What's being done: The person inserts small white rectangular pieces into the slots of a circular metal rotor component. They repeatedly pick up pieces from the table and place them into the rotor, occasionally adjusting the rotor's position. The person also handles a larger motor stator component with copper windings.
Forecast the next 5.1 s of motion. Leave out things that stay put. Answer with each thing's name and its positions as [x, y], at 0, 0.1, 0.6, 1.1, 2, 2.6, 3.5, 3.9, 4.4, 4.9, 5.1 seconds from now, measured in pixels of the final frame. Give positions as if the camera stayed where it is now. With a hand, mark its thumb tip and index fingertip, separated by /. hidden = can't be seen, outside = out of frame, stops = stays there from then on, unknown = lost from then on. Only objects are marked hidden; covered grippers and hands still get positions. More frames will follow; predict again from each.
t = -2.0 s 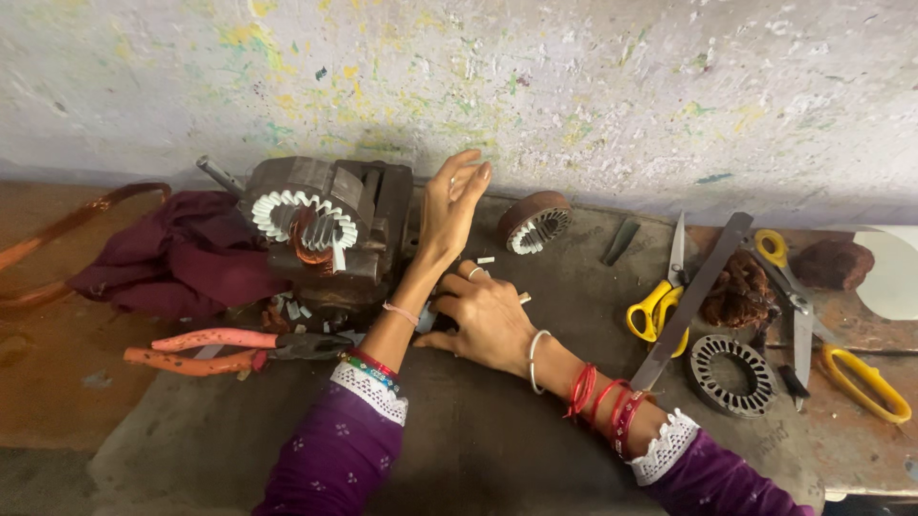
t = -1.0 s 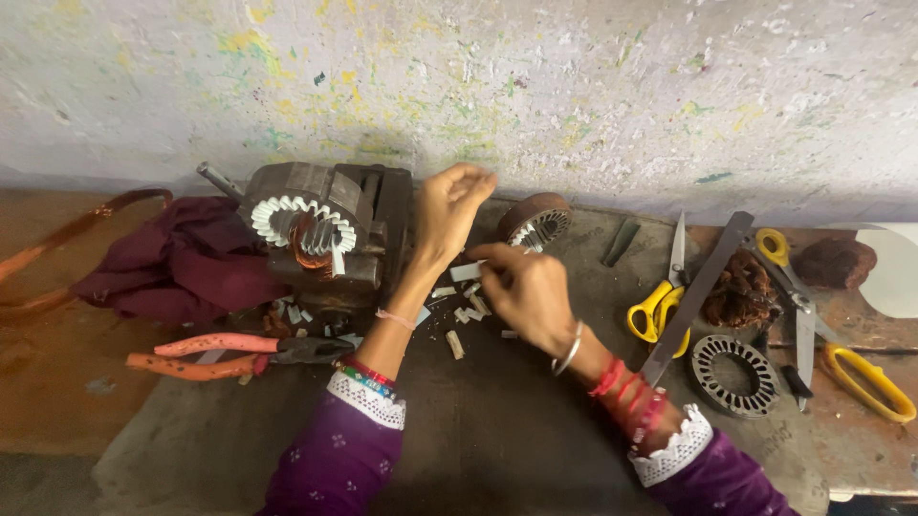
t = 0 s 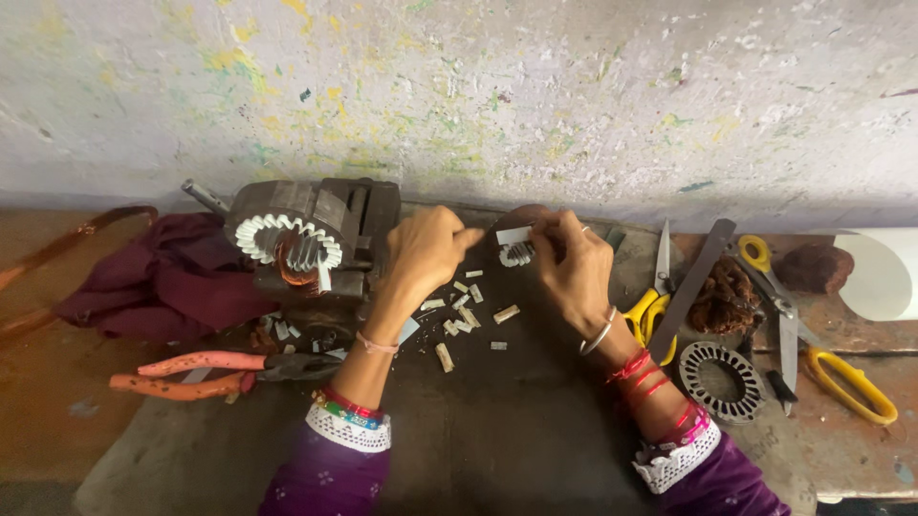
small white rectangular insulation piece: [514, 235] [513, 236] [514, 233] [523, 234] [522, 218] [534, 226] [530, 229] [523, 235] hidden hidden hidden
left hand: [484, 241]/[464, 251] [487, 240]/[470, 230] [504, 239]/[505, 225] [499, 235]/[506, 227] [510, 221]/[522, 195] [516, 226]/[534, 184] [518, 235]/[521, 214] [513, 231]/[512, 229] stops
right hand: [536, 233]/[542, 227] [536, 235]/[543, 226] [534, 236]/[544, 212] [525, 243]/[534, 198] [527, 240]/[539, 205] [578, 211]/[577, 189] [538, 235]/[543, 199] [535, 235]/[537, 209] [521, 253]/[526, 227] [532, 248]/[528, 230] [529, 249]/[527, 232]

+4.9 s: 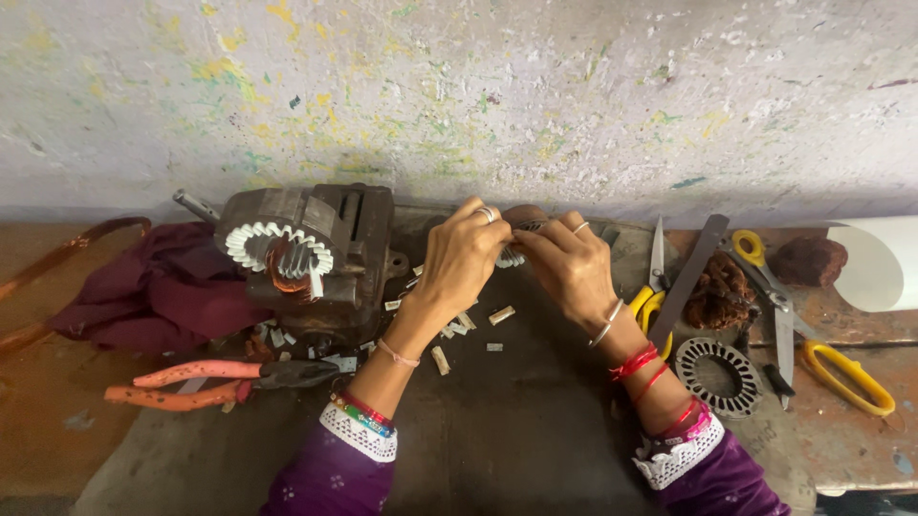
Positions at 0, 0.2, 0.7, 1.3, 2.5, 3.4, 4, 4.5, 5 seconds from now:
left hand: [502, 238]/[506, 236] [500, 238]/[504, 237] [512, 236]/[512, 210] [508, 233]/[494, 211] stops
right hand: [524, 248]/[519, 231] [521, 250]/[519, 233] [542, 257]/[542, 242] [540, 262]/[538, 257] [530, 280]/[542, 264] [528, 274]/[543, 261] [528, 265]/[547, 256] [532, 263]/[547, 253] [534, 260]/[548, 248]

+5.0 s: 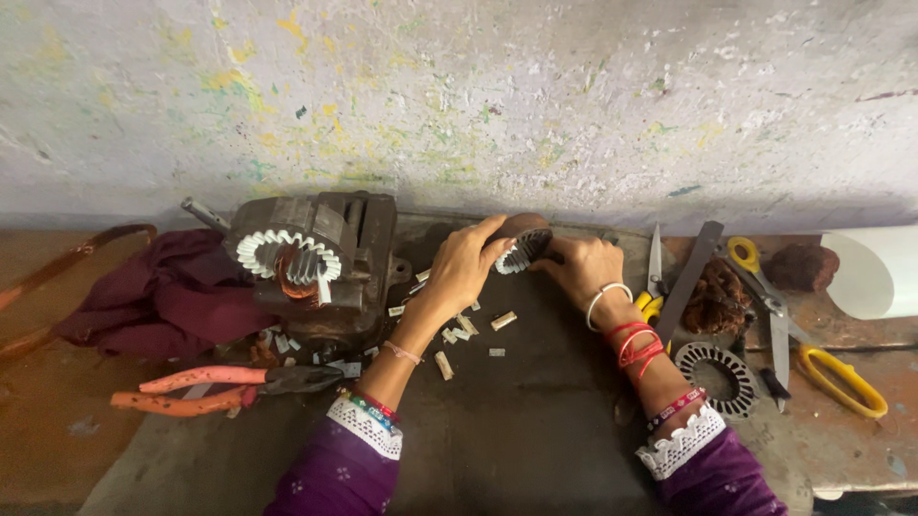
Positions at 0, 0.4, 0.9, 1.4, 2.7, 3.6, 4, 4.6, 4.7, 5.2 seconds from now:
small rusty slotted metal motor ring: [522, 244] [521, 245] [517, 243] [507, 246] [519, 253] [503, 249] stops
small white rectangular insulation piece: hidden hidden hidden [409, 339] [409, 339] [409, 339] [409, 339] [432, 303] [436, 297] [455, 267]
left hand: [510, 240]/[500, 218] [508, 241]/[502, 212] [502, 274]/[498, 221] [488, 272]/[492, 221] [514, 280]/[504, 235] [488, 249]/[485, 193] [469, 199]/[460, 184] [464, 202]/[457, 191] [464, 200]/[456, 190] [474, 217]/[469, 215]
right hand: [534, 266]/[548, 254] [526, 274]/[550, 263] [533, 264]/[540, 214] [526, 264]/[533, 230] [526, 283]/[525, 249] [545, 244]/[552, 213] [437, 336]/[424, 328] [430, 363]/[410, 339] [429, 367]/[410, 340] [471, 276]/[468, 257]

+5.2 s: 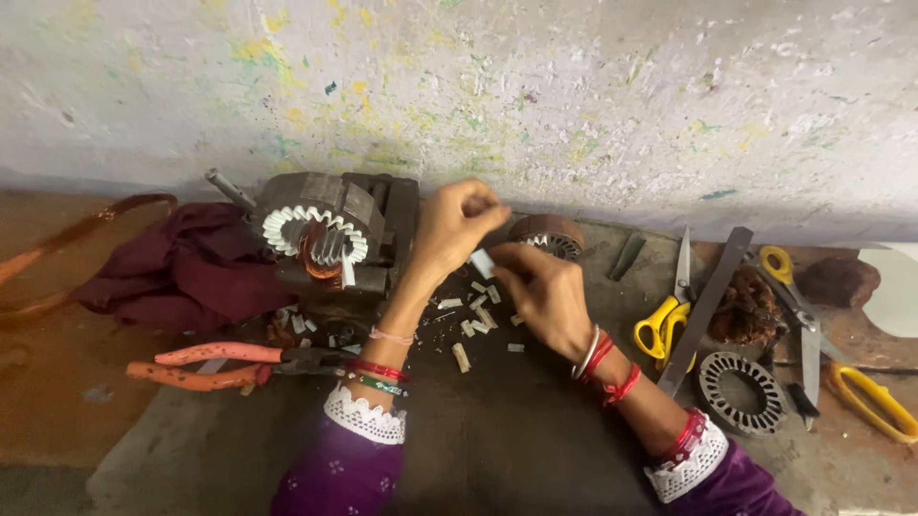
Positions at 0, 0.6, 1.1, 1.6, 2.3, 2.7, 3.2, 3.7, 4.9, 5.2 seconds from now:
small white rectangular insulation piece: [483, 264] [506, 267] [499, 241] [491, 228] [526, 238] [528, 237] [530, 235] [533, 234] [538, 240] [579, 205]
left hand: [503, 215]/[497, 212] [505, 262]/[495, 256] [501, 226]/[492, 222] [484, 204]/[481, 201] [520, 247]/[521, 221] [515, 239]/[516, 233] [519, 238]/[517, 240] [522, 238]/[519, 227] [527, 239]/[522, 236] [524, 238]/[517, 193]
right hand: [499, 273]/[497, 254] [495, 278]/[503, 266] [505, 278]/[526, 285] [522, 293]/[533, 292] [528, 250]/[535, 224] [533, 247]/[535, 223] [540, 243]/[542, 235] [541, 247]/[540, 218] [542, 247]/[542, 229] [579, 217]/[591, 209]

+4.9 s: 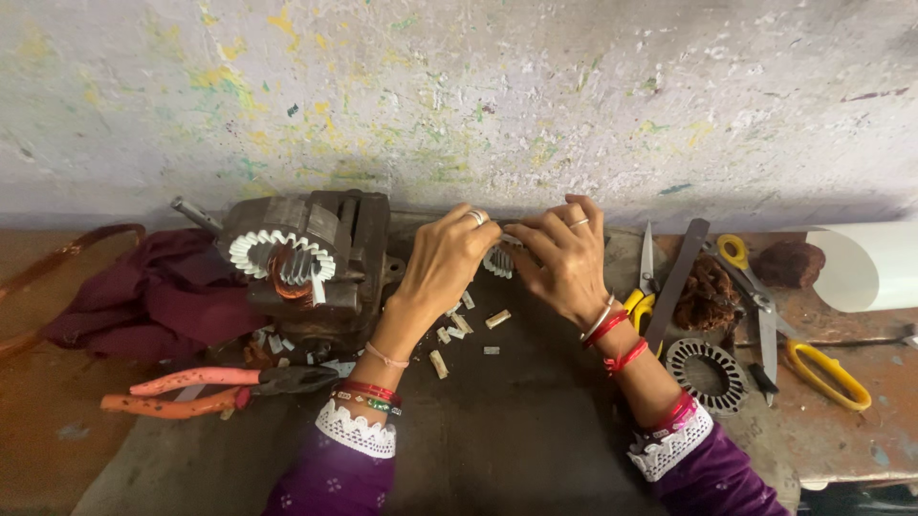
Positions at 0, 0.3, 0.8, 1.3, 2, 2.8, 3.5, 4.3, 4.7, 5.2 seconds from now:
small white rectangular insulation piece: [509, 238] [551, 201] [556, 231] [549, 229] [554, 256] [519, 277] [520, 272] [507, 269] [504, 270] [499, 270]
left hand: [498, 237]/[492, 235] [496, 237]/[487, 191] [487, 268]/[491, 220] [480, 269]/[486, 230] [488, 261]/[488, 224] [499, 268]/[492, 223] [504, 257]/[499, 229] stops
right hand: [514, 245]/[513, 227] [551, 212]/[563, 204] [556, 242]/[559, 244] [544, 236]/[544, 241] [556, 270]/[563, 258] [527, 286]/[529, 271] [525, 278]/[530, 263] [515, 273]/[518, 262] stops

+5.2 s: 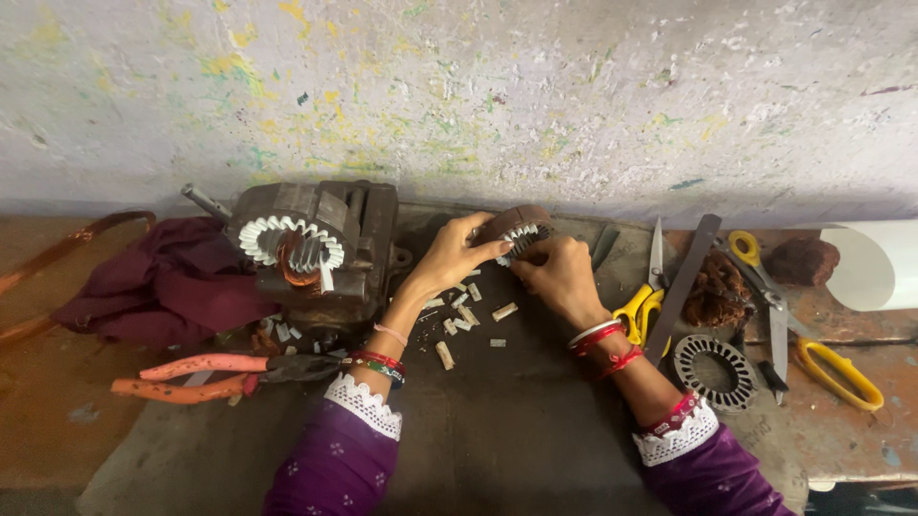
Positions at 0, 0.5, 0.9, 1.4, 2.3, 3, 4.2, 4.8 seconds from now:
right hand: [516, 264]/[522, 259] [518, 284]/[523, 266] [509, 284]/[524, 267] [521, 272]/[526, 265] [518, 280]/[525, 270] [516, 268]/[522, 265] stops

